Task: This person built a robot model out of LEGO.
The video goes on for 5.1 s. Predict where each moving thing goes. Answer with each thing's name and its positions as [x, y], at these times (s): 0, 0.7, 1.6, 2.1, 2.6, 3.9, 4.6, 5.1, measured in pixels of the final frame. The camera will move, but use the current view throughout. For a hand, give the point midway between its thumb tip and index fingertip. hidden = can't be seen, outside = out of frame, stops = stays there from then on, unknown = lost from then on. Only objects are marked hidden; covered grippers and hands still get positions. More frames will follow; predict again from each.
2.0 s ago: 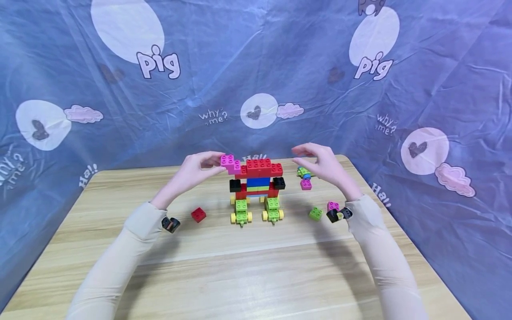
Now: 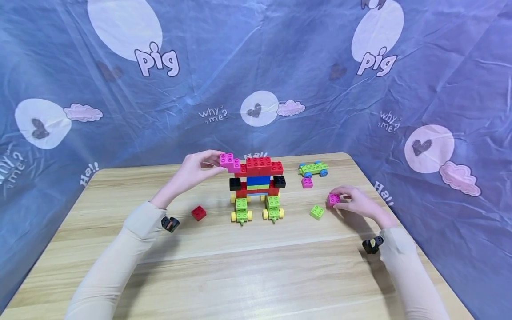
pink square brick: [333, 200] [316, 178] [297, 161] [286, 159] [283, 162] stops
right hand: [338, 202] [322, 179] [301, 162] [290, 161] [286, 163] stops

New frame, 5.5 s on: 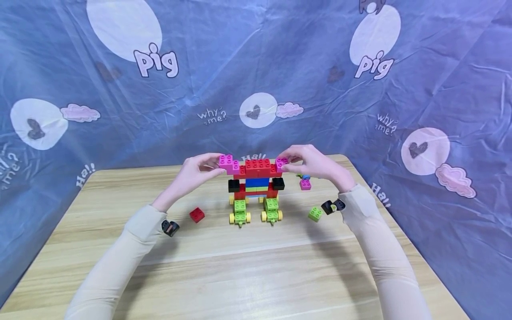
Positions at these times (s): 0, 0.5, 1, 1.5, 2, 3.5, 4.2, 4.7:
pink square brick: [305, 185] [305, 185] [305, 185] [306, 185] [308, 187] [310, 169] [303, 159] [299, 157]
left hand: [228, 164] [227, 165] [227, 165] [227, 165] [227, 165] [250, 150] [278, 158] [283, 162]
right hand: [285, 166] [305, 159] [317, 177] [315, 184] [317, 190] [316, 169] [310, 159] [306, 158]

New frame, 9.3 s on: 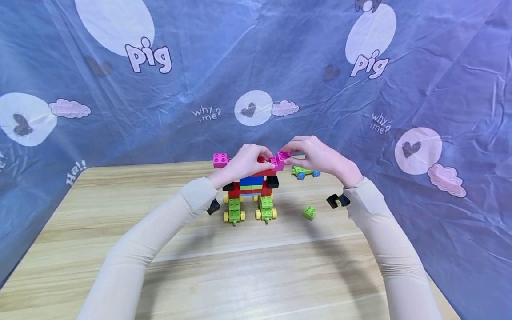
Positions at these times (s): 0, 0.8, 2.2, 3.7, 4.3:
left hand: [279, 163] [279, 163] [278, 161] [194, 157] [192, 202]

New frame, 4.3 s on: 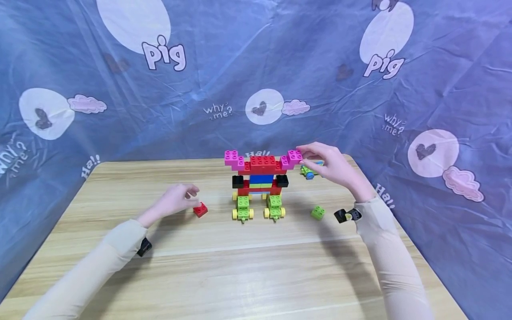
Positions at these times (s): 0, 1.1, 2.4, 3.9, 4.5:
red square brick: [201, 210] [200, 203] [239, 142] [265, 154] [265, 156]
left hand: [202, 198] [201, 204] [239, 142] [267, 154] [267, 155]

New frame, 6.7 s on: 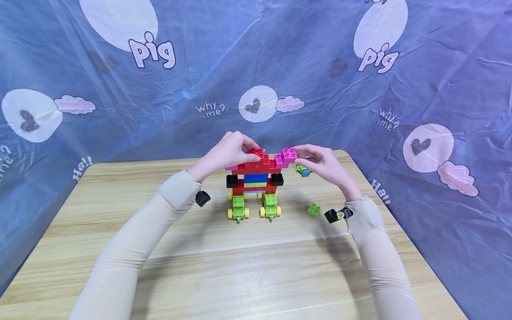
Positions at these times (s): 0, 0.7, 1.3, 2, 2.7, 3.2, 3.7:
right hand: [300, 156] [300, 156] [301, 156] [300, 157] [305, 164] [317, 183] [322, 203]

